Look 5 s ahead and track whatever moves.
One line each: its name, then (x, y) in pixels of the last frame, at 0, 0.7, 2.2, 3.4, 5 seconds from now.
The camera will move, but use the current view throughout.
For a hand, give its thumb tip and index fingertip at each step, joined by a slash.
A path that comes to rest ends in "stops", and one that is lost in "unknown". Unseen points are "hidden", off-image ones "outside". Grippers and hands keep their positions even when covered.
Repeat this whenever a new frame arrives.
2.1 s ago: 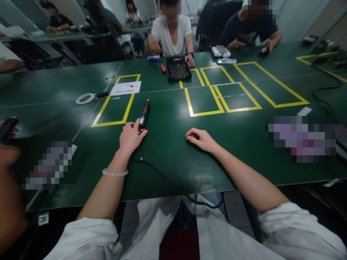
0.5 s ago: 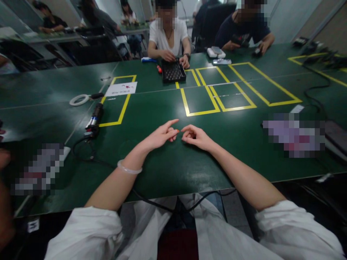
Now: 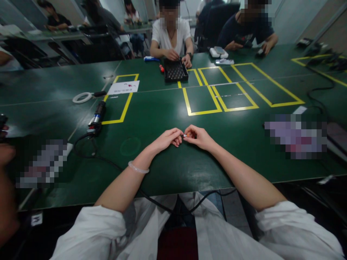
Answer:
left hand: (182, 132)/(183, 136) (185, 139)/(183, 138) (185, 140)/(183, 137) (184, 141)/(183, 135) unknown

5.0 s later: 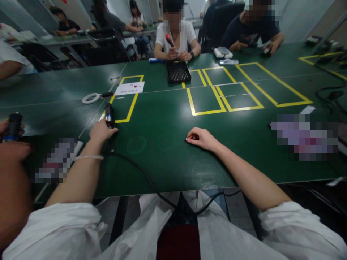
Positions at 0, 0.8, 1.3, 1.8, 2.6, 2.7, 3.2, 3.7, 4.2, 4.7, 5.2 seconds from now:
black and blue corded electric screwdriver: hidden (175, 120) (188, 122) (189, 122) (188, 121) (186, 120) (136, 117) (109, 117) (108, 115) (109, 118) (109, 118)
small red and metal switch part: (187, 139) (188, 135) (189, 135) (188, 136) (184, 136) hidden hidden hidden hidden (183, 131) (186, 136)
right hand: (187, 141)/(188, 139) (189, 136)/(190, 134) (190, 137)/(192, 136) (192, 137)/(191, 137) (190, 135)/(190, 135) (191, 135)/(190, 135) (190, 136)/(190, 137) (190, 136)/(190, 137) (190, 137)/(190, 137) (189, 139)/(188, 134) (187, 140)/(189, 136)

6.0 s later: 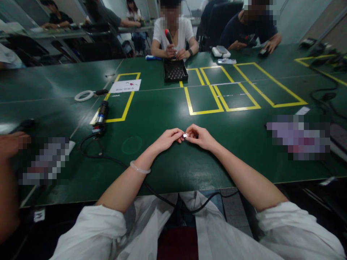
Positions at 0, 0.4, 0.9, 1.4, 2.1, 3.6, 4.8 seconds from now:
left hand: (184, 134)/(185, 137) (185, 136)/(185, 136) (186, 139)/(184, 137) (186, 140)/(184, 136) (186, 140)/(183, 136) (185, 139)/(183, 136) (125, 119)/(119, 112)

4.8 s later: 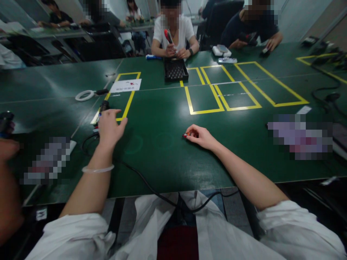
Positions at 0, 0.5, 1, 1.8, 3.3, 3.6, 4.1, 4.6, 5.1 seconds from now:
black and blue corded electric screwdriver: (102, 114) (101, 117) (122, 117) (186, 120) (183, 119) (158, 119) (107, 116) (106, 114) (106, 117)
small red and metal switch part: (185, 136) (185, 136) (185, 135) (189, 133) (181, 134) (155, 133) (163, 133) (173, 132) (183, 132)
left hand: (126, 119)/(120, 111) (107, 132)/(100, 125) (132, 130)/(124, 124) (187, 139)/(183, 124) (184, 136)/(180, 121) (158, 134)/(152, 121) (109, 130)/(101, 122) (104, 123)/(99, 124) (184, 131)/(186, 122)
right hand: (187, 138)/(187, 135) (187, 138)/(187, 135) (187, 138)/(187, 135) (191, 134)/(191, 132) (191, 132)/(191, 131) (190, 134)/(190, 134) (189, 135)/(188, 136) (188, 135)/(188, 136) (186, 140)/(185, 132)

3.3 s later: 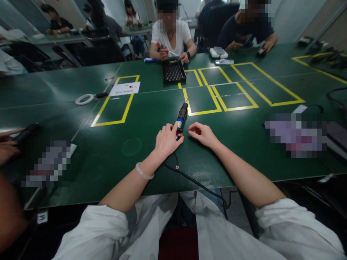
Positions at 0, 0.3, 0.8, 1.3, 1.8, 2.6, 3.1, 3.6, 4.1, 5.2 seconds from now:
black and blue corded electric screwdriver: (181, 121) (156, 121) (107, 119) (105, 117) (105, 120) stops
small red and metal switch part: (179, 135) (154, 134) (162, 134) (171, 133) (181, 133) (184, 136) stops
left hand: (182, 137)/(178, 122) (156, 136)/(151, 123) (109, 133)/(101, 125) (103, 126)/(98, 127) (182, 132)/(184, 123) (184, 135)/(183, 139) (185, 139)/(183, 138) (185, 140)/(183, 137) stops
right hand: (189, 133)/(189, 132) (188, 135)/(188, 135) (187, 135)/(186, 136) (187, 136)/(186, 137) (184, 141)/(183, 133) (184, 140)/(185, 136) stops

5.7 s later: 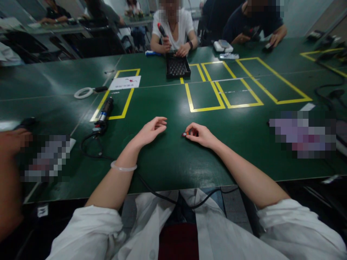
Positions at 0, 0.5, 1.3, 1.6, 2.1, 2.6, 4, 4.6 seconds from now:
black and blue corded electric screwdriver: (105, 114) (105, 114) (147, 114) (177, 116) (185, 118) (186, 118) (105, 114) (101, 113)
left hand: (166, 127)/(167, 120) (105, 130)/(100, 122) (151, 131)/(147, 121) (178, 135)/(175, 120) (185, 137)/(183, 121) (186, 136)/(184, 121) (108, 127)/(99, 122) (101, 126)/(92, 128)

